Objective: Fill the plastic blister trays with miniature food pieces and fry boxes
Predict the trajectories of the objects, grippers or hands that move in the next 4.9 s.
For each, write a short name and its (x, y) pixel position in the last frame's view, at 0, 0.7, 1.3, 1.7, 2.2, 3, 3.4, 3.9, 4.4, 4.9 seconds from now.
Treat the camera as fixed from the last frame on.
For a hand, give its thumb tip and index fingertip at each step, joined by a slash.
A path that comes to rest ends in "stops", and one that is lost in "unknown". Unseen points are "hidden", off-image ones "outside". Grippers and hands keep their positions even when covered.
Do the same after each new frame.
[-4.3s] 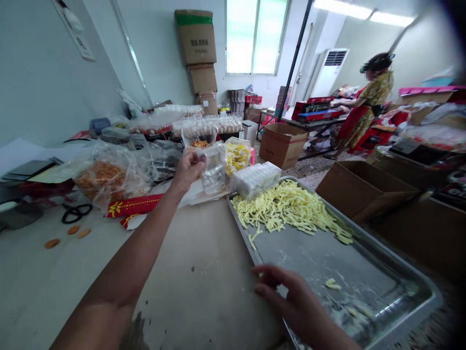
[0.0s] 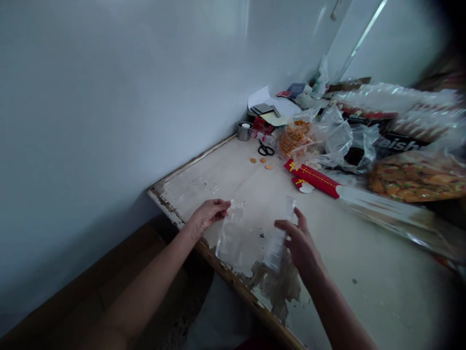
clear plastic blister tray: (232, 233) (221, 225) (222, 222) stops
clear plastic blister tray: hidden hidden hidden (289, 253) (261, 249) (247, 241) stops
clear plastic blister tray: hidden hidden hidden hidden hidden (279, 262) (302, 280) (272, 255) (265, 249) (265, 249)
clear plastic blister tray: hidden hidden hidden hidden hidden hidden hidden hidden (333, 299) (312, 268)
clear plastic blister tray: (280, 235) (279, 258) (291, 261) (296, 256) (344, 280) (295, 272) (338, 299) (360, 315) (400, 341) (425, 346)
left hand: (233, 199)/(226, 205) (231, 229)/(229, 208) (241, 216)/(240, 200) (298, 244)/(285, 240) (268, 231)/(256, 213) (295, 253)/(291, 257) (325, 254)/(304, 256) (319, 263)/(312, 253) (386, 322)/(357, 310) (329, 281)/(328, 254)
right hand: (279, 219)/(291, 208) (267, 237)/(290, 210) (278, 242)/(303, 215) (277, 248)/(303, 214) (340, 256)/(358, 243) (276, 262)/(305, 225) (342, 276)/(344, 247) (364, 285)/(371, 265) (422, 317)/(422, 294) (415, 331)/(429, 318)

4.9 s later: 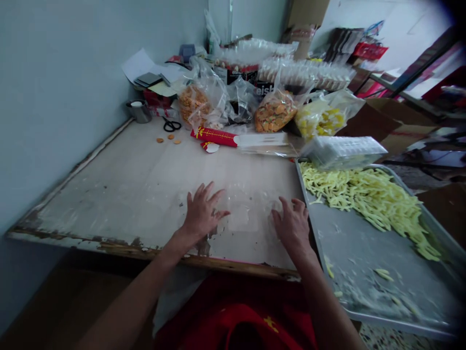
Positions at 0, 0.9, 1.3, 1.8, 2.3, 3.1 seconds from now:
clear plastic blister tray: (186, 214) (186, 214) (182, 220) (184, 222) (178, 221) hidden
clear plastic blister tray: (233, 208) (221, 223) stops
clear plastic blister tray: (277, 214) (253, 222) (248, 225) (246, 226) (248, 229) (273, 230)
left hand: (226, 211)/(222, 194) (153, 231)/(154, 214) (196, 242)/(199, 223) (196, 265)/(204, 238) (191, 257)/(197, 230) (208, 226)/(220, 224)
right hand: (272, 209)/(278, 198) (264, 221)/(258, 208) (259, 222)/(256, 206) (254, 228)/(254, 210) (249, 228)/(252, 207) (299, 234)/(309, 197)

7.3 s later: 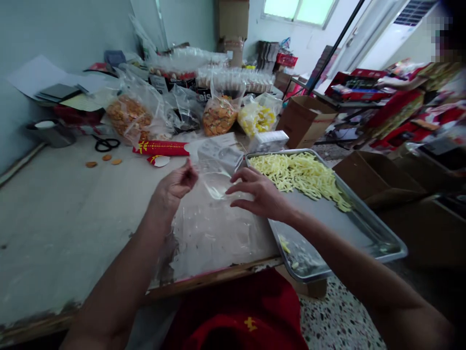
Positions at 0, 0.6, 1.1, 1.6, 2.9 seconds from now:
clear plastic blister tray: (216, 181) (252, 214) (251, 221) (249, 226) (249, 226)
right hand: (229, 203)/(227, 197) (269, 229)/(262, 226) (266, 244)/(250, 237) (272, 250)/(266, 250) (267, 204)/(266, 197)

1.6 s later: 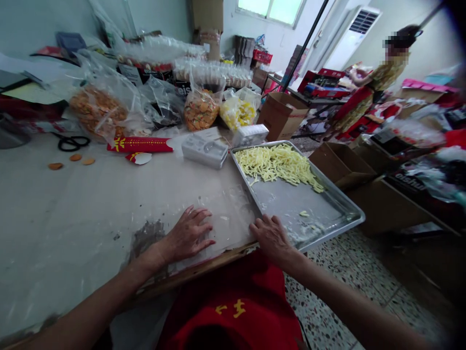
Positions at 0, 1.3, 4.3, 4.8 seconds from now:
thick stack of clear blister trays: (205, 151) (205, 151) (55, 168) (86, 168)
left hand: (211, 242)/(210, 232) (218, 237)/(222, 222) outside (13, 166)/(9, 176)
right hand: (259, 233)/(254, 234) (253, 193)/(252, 187) (75, 186)/(82, 150) unknown

